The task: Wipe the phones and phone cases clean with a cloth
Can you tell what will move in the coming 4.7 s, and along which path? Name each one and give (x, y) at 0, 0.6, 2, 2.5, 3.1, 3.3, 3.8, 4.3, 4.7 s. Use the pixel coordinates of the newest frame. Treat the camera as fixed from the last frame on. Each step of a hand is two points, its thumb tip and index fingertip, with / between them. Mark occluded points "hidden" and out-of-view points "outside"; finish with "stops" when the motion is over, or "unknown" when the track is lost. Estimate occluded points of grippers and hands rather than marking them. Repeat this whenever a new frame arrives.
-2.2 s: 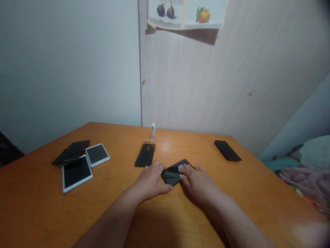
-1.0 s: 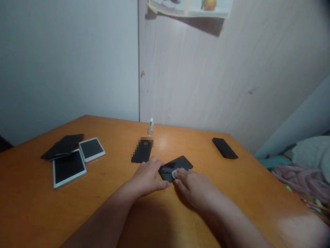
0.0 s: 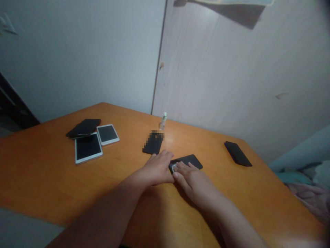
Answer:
small white wiping cloth: (175, 167) (175, 171) (185, 161) (178, 171) (188, 165) (189, 162) (177, 164) (177, 155) (182, 153)
left hand: (176, 178)/(174, 159) (177, 179)/(175, 156) (178, 179)/(173, 165) (177, 179)/(174, 164) (176, 178)/(174, 163) (175, 178)/(173, 163) (172, 175)/(171, 163) (174, 175)/(178, 161) (173, 172)/(183, 158)
right hand: (176, 176)/(172, 169) (175, 177)/(171, 173) (186, 171)/(185, 162) (181, 182)/(180, 171) (187, 172)/(185, 170) (187, 172)/(187, 167) (181, 173)/(178, 165) (183, 167)/(179, 154) (187, 164)/(182, 153)

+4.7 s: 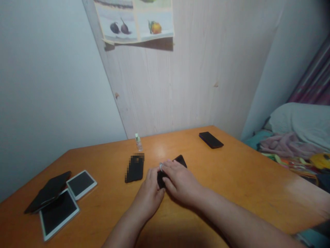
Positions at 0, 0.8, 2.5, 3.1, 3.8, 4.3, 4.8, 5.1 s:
black smartphone: (171, 171) (169, 170) (167, 169) (161, 166) (162, 167) (166, 170) (167, 170) (160, 167)
small white wiping cloth: (161, 167) (180, 156) (179, 154) (180, 164) (181, 164) (180, 156) (180, 156) (181, 166)
left hand: (161, 188)/(164, 170) (160, 186)/(160, 170) (161, 182)/(156, 167) (158, 179)/(151, 165) (160, 180)/(154, 167) (162, 183)/(157, 168) (161, 183)/(156, 168) (158, 180)/(151, 166)
right hand: (168, 174)/(162, 165) (181, 157)/(179, 160) (177, 155)/(180, 158) (175, 157)/(180, 160) (177, 157)/(181, 160) (177, 156)/(182, 159) (177, 156)/(182, 160) (176, 159)/(181, 163)

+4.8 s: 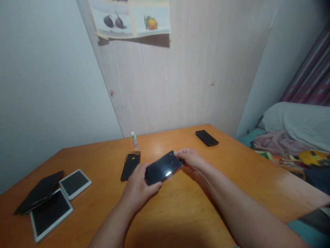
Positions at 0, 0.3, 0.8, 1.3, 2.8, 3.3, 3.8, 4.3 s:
black smartphone: (163, 168) (156, 165) (158, 166) (158, 167) (163, 171) stops
small white wiping cloth: (176, 154) (177, 164) (178, 165) (179, 165) (178, 155) (177, 162) (178, 161) (179, 160)
right hand: (174, 154)/(178, 158) (172, 157)/(177, 161) (174, 158)/(179, 161) (174, 158)/(179, 162) (177, 151)/(178, 150) (174, 157)/(174, 157) (175, 155)/(177, 155) (176, 155)/(177, 154)

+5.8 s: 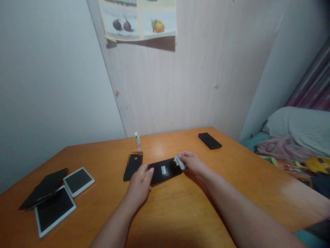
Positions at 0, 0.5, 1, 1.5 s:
black smartphone: (165, 171) (166, 174) (167, 176) (163, 187)
small white wiping cloth: (179, 163) (177, 166) (177, 165) (166, 175)
left hand: (155, 169)/(154, 172) (163, 186)/(157, 172) (163, 192)/(155, 180) (164, 177)/(162, 177)
right hand: (177, 156)/(179, 158) (175, 160)/(176, 162) (176, 160)/(176, 156) (165, 168)/(165, 168)

